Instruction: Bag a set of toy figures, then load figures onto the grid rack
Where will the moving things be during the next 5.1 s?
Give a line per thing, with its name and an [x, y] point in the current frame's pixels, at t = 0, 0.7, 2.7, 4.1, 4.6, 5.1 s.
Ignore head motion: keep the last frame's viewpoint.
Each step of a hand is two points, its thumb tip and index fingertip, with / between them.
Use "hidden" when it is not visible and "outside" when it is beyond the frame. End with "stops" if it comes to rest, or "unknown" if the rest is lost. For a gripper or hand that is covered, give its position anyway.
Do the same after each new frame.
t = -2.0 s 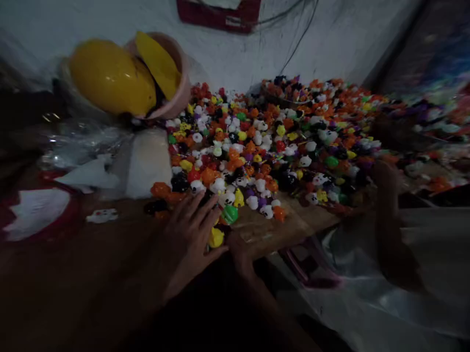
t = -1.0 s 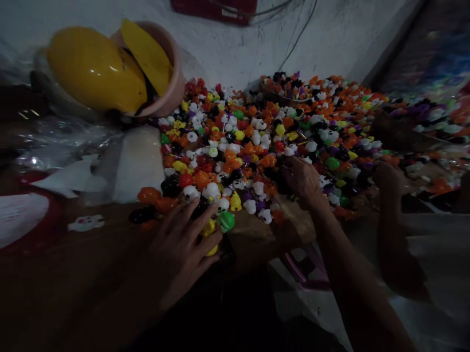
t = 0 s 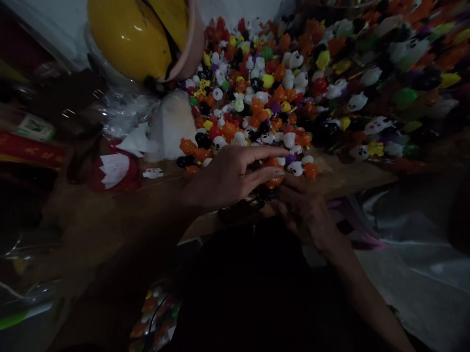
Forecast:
orange round-headed toy figure: [274, 174] [272, 184] [239, 176] [235, 158] stops
orange toy figure: hidden hidden hidden hidden [283, 130] [245, 188]
left hand: [282, 170]/[291, 152] [237, 194]/[239, 181] [217, 216]/[215, 198] unknown
right hand: [271, 196]/[266, 201] [259, 192]/[260, 194] [258, 192]/[258, 198] [282, 125]/[284, 131] [273, 146]/[281, 149] [234, 206]/[235, 206]

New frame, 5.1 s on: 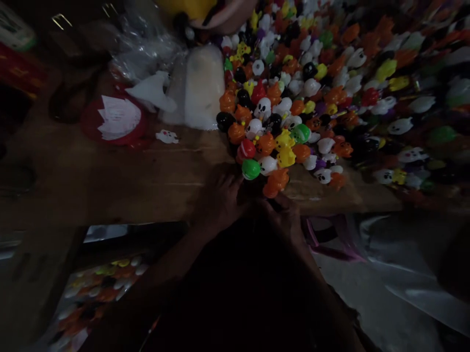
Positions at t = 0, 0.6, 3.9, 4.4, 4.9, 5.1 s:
orange toy figure: [276, 183] [275, 188] hidden [259, 188] stops
yellow toy figure: hidden hidden hidden [423, 104] [360, 252] [342, 258]
right hand: [261, 199]/[258, 198] [263, 201]/[261, 202] [399, 69]/[408, 68] [434, 90]/[390, 119] [328, 215]/[324, 237] [321, 223]/[313, 245]

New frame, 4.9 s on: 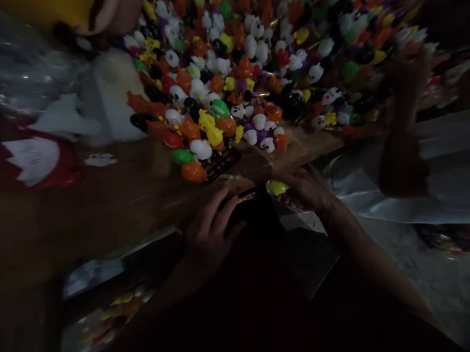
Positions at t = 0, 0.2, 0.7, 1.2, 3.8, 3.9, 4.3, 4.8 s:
yellow toy figure: [277, 187] [268, 199] [245, 168] [234, 153] [208, 152] stops
orange pumpkin toy figure: hidden hidden hidden hidden [261, 119] [259, 122] [236, 146] [230, 145]
left hand: [239, 218]/[233, 202] [245, 209]/[243, 201] [237, 195]/[243, 196] [186, 193]/[187, 176] unknown
right hand: [263, 170]/[272, 191] [258, 179]/[266, 202] [238, 195]/[237, 196] [221, 170]/[225, 169] [252, 142]/[250, 151] [247, 147]/[246, 151] [228, 158]/[227, 160] [228, 160]/[228, 159]

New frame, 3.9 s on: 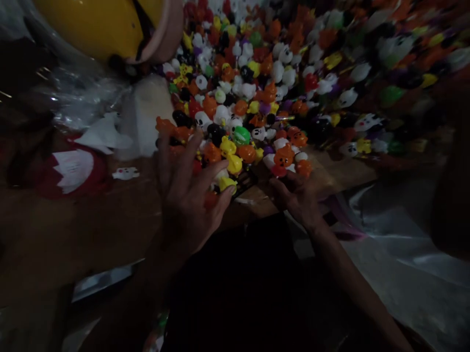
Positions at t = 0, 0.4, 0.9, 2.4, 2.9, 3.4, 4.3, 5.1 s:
orange pumpkin toy figure: [283, 157] [255, 177] [249, 175] [244, 179] stops
right hand: [267, 179]/[265, 180] [245, 186]/[244, 186] [244, 187]/[244, 184] [295, 97]/[297, 103] [312, 48]/[316, 65] [288, 189]/[287, 184] [285, 197]/[283, 193] unknown

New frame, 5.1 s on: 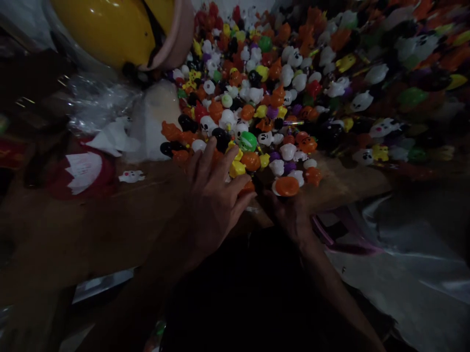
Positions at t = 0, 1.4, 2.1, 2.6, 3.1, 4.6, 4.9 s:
orange and white toy figure: hidden hidden [265, 170] [263, 179] [264, 178] [260, 183] [260, 183]
left hand: [250, 189]/[250, 180] [266, 178]/[268, 173] [229, 191]/[233, 164] [253, 190]/[251, 183] [247, 190]/[249, 182] [164, 160]/[184, 146] [160, 112]/[172, 99]

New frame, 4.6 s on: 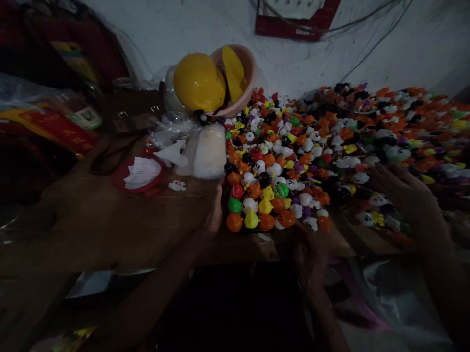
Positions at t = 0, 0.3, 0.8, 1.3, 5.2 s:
left hand: [218, 183]/[229, 175] [225, 151]/[230, 142] [234, 151]/[236, 144] [253, 179]/[260, 163] [148, 186]/[174, 178]
right hand: [296, 237]/[290, 224] [302, 172]/[298, 157] [280, 166]/[275, 152] [255, 185]/[255, 160] [308, 225]/[316, 190]

